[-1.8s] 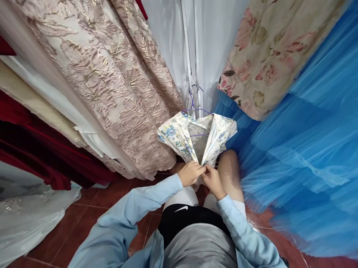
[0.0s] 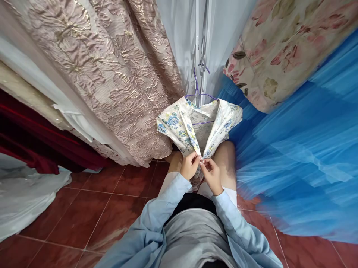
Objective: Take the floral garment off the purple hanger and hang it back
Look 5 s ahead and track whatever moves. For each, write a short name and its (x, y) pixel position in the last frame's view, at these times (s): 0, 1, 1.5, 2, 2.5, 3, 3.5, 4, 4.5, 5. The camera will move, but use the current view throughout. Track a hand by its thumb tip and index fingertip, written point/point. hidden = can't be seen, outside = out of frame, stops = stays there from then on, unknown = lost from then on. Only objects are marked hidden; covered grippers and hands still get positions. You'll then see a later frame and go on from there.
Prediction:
white garment with blue floral print: (199, 132) (198, 134) (199, 134) (201, 140) (202, 135) (200, 132) (200, 140) (200, 157) (210, 142) (193, 130)
left hand: (201, 156)/(199, 162) (196, 170)/(195, 173) (200, 174)/(197, 178) (199, 119)/(199, 119) (194, 114)/(194, 110) (170, 89)/(170, 93) (168, 127)/(171, 129) (203, 142)/(205, 137) (191, 144)/(184, 149) (155, 128)/(156, 125)
right hand: (201, 163)/(201, 164) (196, 166)/(199, 176) (199, 104)/(201, 112) (198, 109)/(203, 118) (199, 105)/(200, 112) (192, 126)/(196, 132) (187, 142)/(189, 146) (203, 142)/(205, 147) (227, 105)/(228, 110) (205, 101)/(215, 109)

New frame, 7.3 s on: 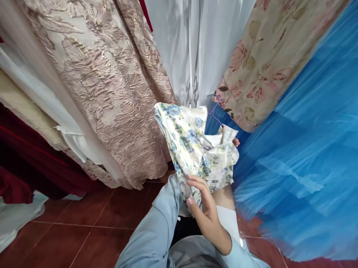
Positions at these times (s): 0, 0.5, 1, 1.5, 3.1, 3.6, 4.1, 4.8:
white garment with blue floral print: (197, 149) (193, 151) (190, 152) (198, 148) (194, 149) (200, 150) (200, 164) (204, 178)
right hand: (190, 199)/(187, 184) (195, 184)/(191, 181) (190, 160)/(191, 163) (191, 163)/(194, 171) (185, 161)/(188, 165) (186, 169)/(189, 172) (186, 173)/(190, 163) (223, 161)/(222, 161)

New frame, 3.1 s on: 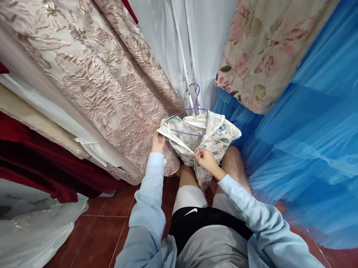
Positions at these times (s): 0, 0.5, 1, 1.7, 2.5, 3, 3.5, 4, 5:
white garment with blue floral print: (201, 141) (207, 141) (209, 155) (214, 170) (196, 141) (201, 142) (204, 142) (203, 143) hidden
purple wire hanger: (194, 120) (194, 120) (194, 120) (194, 120) (194, 114) (198, 114) (197, 108) (202, 108) hidden
right hand: (194, 155)/(197, 158) (196, 162)/(199, 165) (196, 166)/(198, 156) (232, 151)/(231, 151) (211, 122)/(213, 117) (220, 115)/(225, 117) (220, 100)/(227, 106) (223, 105)/(228, 113) (219, 208)/(207, 201)

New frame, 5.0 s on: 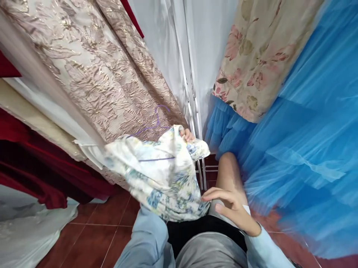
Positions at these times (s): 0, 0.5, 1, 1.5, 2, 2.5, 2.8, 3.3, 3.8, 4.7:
white garment with blue floral print: hidden hidden (193, 154) (194, 152) (197, 147) stops
right hand: (214, 212)/(203, 205) (211, 208)/(205, 210) (202, 173)/(205, 169) (198, 174)/(199, 175) (202, 181)/(204, 184) (208, 175)/(212, 181) (204, 178)/(207, 183) (204, 175)/(203, 178) (206, 181)/(209, 186) (203, 182)/(208, 186)

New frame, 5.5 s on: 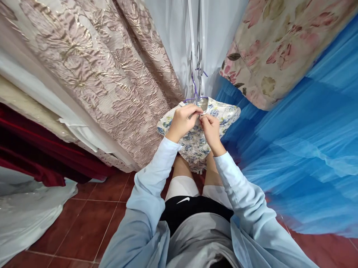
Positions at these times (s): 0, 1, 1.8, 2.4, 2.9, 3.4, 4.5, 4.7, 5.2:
white garment with blue floral print: (197, 136) (206, 134) (204, 163) (217, 153) (202, 142) (191, 134) (213, 140) (211, 137) (193, 133)
left hand: (198, 113)/(203, 115) (183, 153)/(184, 153) (202, 145)/(204, 147) (201, 158)/(200, 158) (182, 146)/(176, 152) (152, 122)/(157, 122) (211, 144)/(206, 140) (205, 150)/(200, 143) (151, 121)/(154, 119)
right hand: (201, 117)/(202, 126) (207, 148)/(209, 154) (203, 163)/(200, 158) (234, 122)/(232, 123) (204, 95)/(206, 101) (204, 101)/(206, 106) (203, 104)/(208, 110) (205, 103)/(209, 110) (206, 107)/(208, 111)

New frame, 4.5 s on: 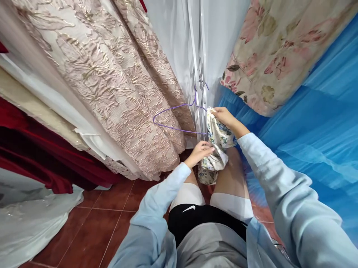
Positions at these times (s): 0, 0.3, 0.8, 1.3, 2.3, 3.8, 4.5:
white garment with blue floral print: (216, 145) (215, 143) (197, 139) (195, 137) (202, 141) (201, 135) hidden
purple wire hanger: (191, 118) (191, 118) (191, 118) (191, 118) (198, 107) hidden hidden
left hand: (215, 149)/(210, 146) (210, 155)/(204, 148) (156, 128)/(159, 126) (152, 116)/(157, 114) (185, 99)/(186, 98) unknown
right hand: (206, 111)/(210, 116) (207, 110)/(212, 116) (209, 114)/(211, 117) (207, 115)/(211, 119) (208, 116)/(210, 119) (192, 185)/(181, 172) (212, 165)/(210, 164)

